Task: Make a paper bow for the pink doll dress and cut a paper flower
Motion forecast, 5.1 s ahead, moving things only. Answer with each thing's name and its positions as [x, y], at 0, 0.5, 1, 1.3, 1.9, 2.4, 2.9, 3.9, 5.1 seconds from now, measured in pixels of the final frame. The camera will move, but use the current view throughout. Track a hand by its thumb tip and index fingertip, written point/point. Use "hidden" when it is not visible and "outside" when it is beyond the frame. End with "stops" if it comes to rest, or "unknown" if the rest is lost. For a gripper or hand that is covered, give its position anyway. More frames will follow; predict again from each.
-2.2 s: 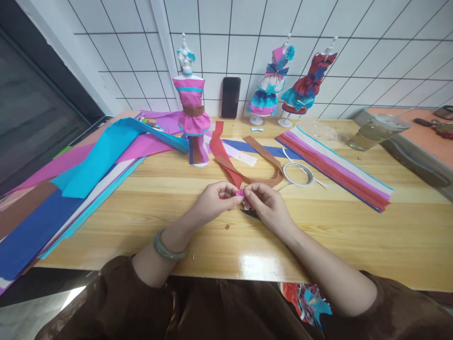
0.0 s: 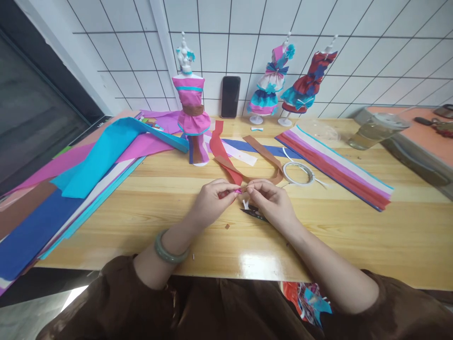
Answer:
left hand: [238, 193]/[242, 190] [245, 198]/[247, 192] [244, 195]/[245, 193] [245, 198]/[246, 195] [243, 198]/[242, 193] [241, 195]/[242, 191] [240, 192]/[240, 192] [238, 188]/[239, 191] [232, 186]/[237, 191]
right hand: [249, 188]/[246, 192] [248, 188]/[247, 195] [247, 188]/[245, 194] [247, 188]/[246, 194] [251, 186]/[247, 190] [247, 190]/[244, 192] [245, 192]/[242, 191] [245, 193]/[244, 197] [242, 195]/[243, 200]

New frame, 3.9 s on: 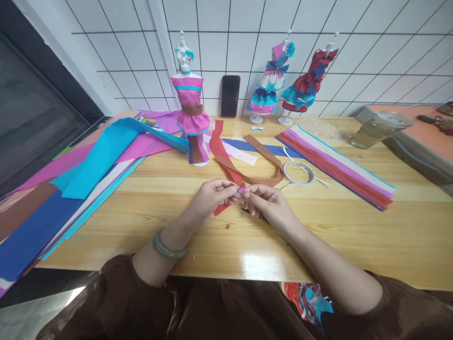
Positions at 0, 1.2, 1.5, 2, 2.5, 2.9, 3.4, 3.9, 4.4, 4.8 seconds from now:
left hand: [238, 188]/[239, 191] [232, 186]/[237, 191] [231, 183]/[236, 188] [236, 189]/[241, 194] [242, 192]/[241, 183] [240, 193]/[238, 179] [240, 194]/[238, 180] [239, 192]/[239, 194] [238, 188]/[237, 190] [236, 185]/[235, 189]
right hand: [245, 193]/[244, 197] [242, 195]/[244, 200] [242, 195]/[242, 200] [247, 191]/[244, 190] [247, 188]/[246, 190] [253, 184]/[246, 189] [246, 191]/[244, 188] [244, 195]/[244, 183] [244, 195]/[245, 183] [240, 194]/[243, 185]

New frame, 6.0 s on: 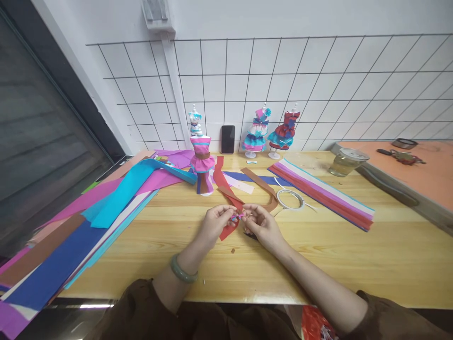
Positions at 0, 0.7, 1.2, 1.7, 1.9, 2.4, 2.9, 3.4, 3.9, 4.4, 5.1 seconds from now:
left hand: [236, 210]/[237, 211] [239, 213]/[238, 215] [241, 215]/[241, 218] [240, 213]/[242, 219] [235, 208]/[240, 214] [241, 215]/[239, 217] [241, 215]/[239, 218] [242, 216]/[240, 218] [245, 220]/[241, 218] [240, 215]/[237, 219] [236, 213]/[234, 216]
right hand: [243, 218]/[243, 208] [243, 218]/[242, 208] [242, 217]/[239, 210] [243, 215]/[242, 209] [244, 214]/[242, 208] [244, 214]/[240, 211] [243, 216]/[243, 222] [243, 215]/[245, 222] [242, 216]/[244, 223] [242, 218]/[239, 221] [244, 218]/[240, 205]

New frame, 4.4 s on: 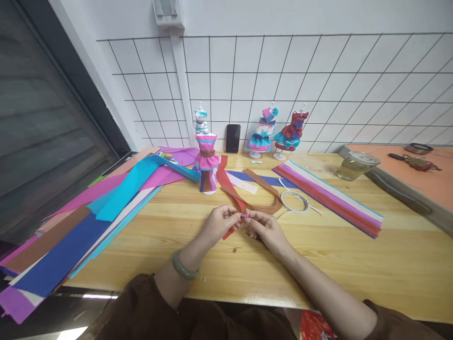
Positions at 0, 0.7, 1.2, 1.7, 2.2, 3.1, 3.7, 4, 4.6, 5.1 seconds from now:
left hand: [243, 215]/[241, 218] [240, 213]/[237, 215] [243, 214]/[239, 216] [242, 215]/[240, 216] [243, 215]/[239, 217] [244, 218]/[240, 220] [235, 205]/[240, 213] [245, 216]/[244, 218] [243, 215]/[240, 216] [245, 218]/[242, 219]
right hand: [245, 218]/[243, 221] [248, 218]/[243, 205] [246, 217]/[244, 205] [248, 218]/[246, 204] [245, 219]/[244, 207] [246, 219]/[244, 207] [247, 217]/[247, 204] [247, 217]/[248, 202] [249, 216]/[248, 201] [245, 219]/[245, 204]

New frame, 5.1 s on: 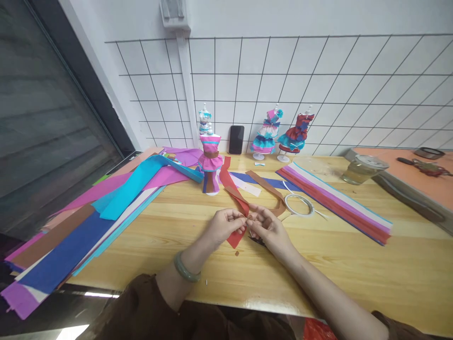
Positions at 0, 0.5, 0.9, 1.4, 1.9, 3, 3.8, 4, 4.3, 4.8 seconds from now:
small pink and blue paper bow: [247, 221] [247, 218] [246, 218] [241, 202] [218, 164] [224, 164] stops
mini mannequin in pink paper dress with brown belt: [211, 161] [211, 161] [212, 161] [211, 162] [213, 163] [220, 173] stops
left hand: [248, 220]/[245, 222] [214, 179]/[211, 178] [218, 154]/[195, 132] [212, 160]/[203, 136] [215, 159]/[208, 137] [223, 167]/[221, 144] stops
right hand: [248, 221]/[249, 206] [253, 217]/[255, 203] [253, 216]/[254, 202] [247, 200]/[251, 186] [218, 165]/[233, 145] [226, 162]/[241, 142] stops

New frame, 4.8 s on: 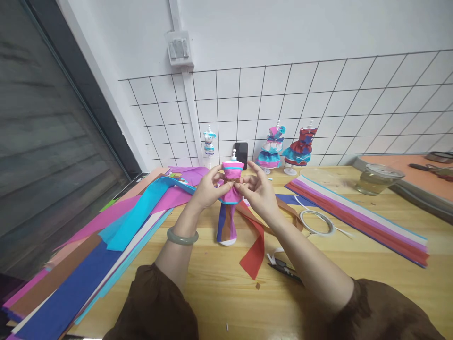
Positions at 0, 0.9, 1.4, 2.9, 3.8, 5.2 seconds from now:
small pink and blue paper bow: [234, 184] [234, 183] [234, 183] [235, 184] [233, 184] [221, 175]
mini mannequin in pink paper dress with brown belt: [231, 195] [231, 194] [231, 195] [230, 197] [229, 197] [217, 186]
left hand: [235, 184]/[232, 166] [235, 183]/[231, 166] [232, 181]/[233, 168] [236, 186]/[233, 170] [233, 186]/[236, 172] [217, 173]/[214, 161]
right hand: [237, 184]/[247, 161] [238, 182]/[243, 168] [238, 183]/[244, 168] [237, 184]/[244, 167] [237, 183]/[242, 170] [240, 188]/[239, 177]

